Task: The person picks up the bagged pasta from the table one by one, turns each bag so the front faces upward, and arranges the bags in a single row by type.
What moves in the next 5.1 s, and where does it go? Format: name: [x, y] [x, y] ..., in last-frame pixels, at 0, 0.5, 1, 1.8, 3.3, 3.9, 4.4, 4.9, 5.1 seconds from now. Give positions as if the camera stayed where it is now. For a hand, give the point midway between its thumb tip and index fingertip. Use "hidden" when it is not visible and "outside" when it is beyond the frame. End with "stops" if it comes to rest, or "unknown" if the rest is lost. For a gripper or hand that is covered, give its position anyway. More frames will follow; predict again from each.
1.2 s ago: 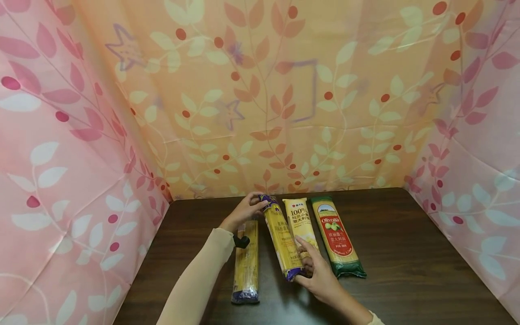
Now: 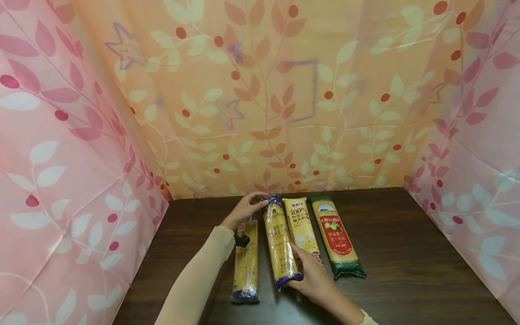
left hand: [268, 199] [270, 202] [270, 205] [270, 207] [264, 208] [255, 216] [255, 218] stops
right hand: [286, 265] [281, 265] [278, 265] [277, 264] [276, 268] [260, 285] [252, 292] stops

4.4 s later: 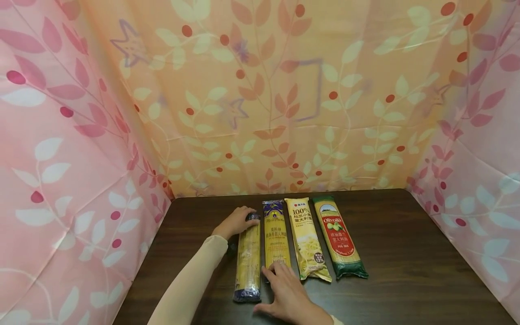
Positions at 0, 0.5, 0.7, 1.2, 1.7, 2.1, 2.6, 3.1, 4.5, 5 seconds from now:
clear spaghetti bag with blue label stripe: [249, 256] [249, 256] [249, 256] [248, 258] [249, 255] [253, 247] [258, 241] [260, 240] stops
left hand: [257, 218] [257, 221] [257, 221] [255, 222] [255, 216] [257, 208] [257, 201] stops
right hand: [254, 291] [252, 293] [253, 293] [252, 293] [253, 288] [255, 278] [260, 268] [265, 262] [264, 261] [271, 260]

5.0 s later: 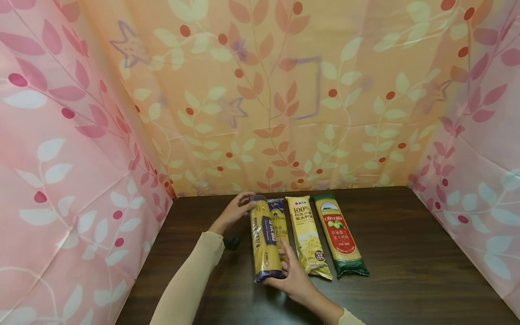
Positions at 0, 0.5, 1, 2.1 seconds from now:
clear spaghetti bag with blue label stripe: [264, 238] [261, 238] [255, 238] [247, 238]
right hand: [271, 258] [263, 264] [255, 262] [245, 260]

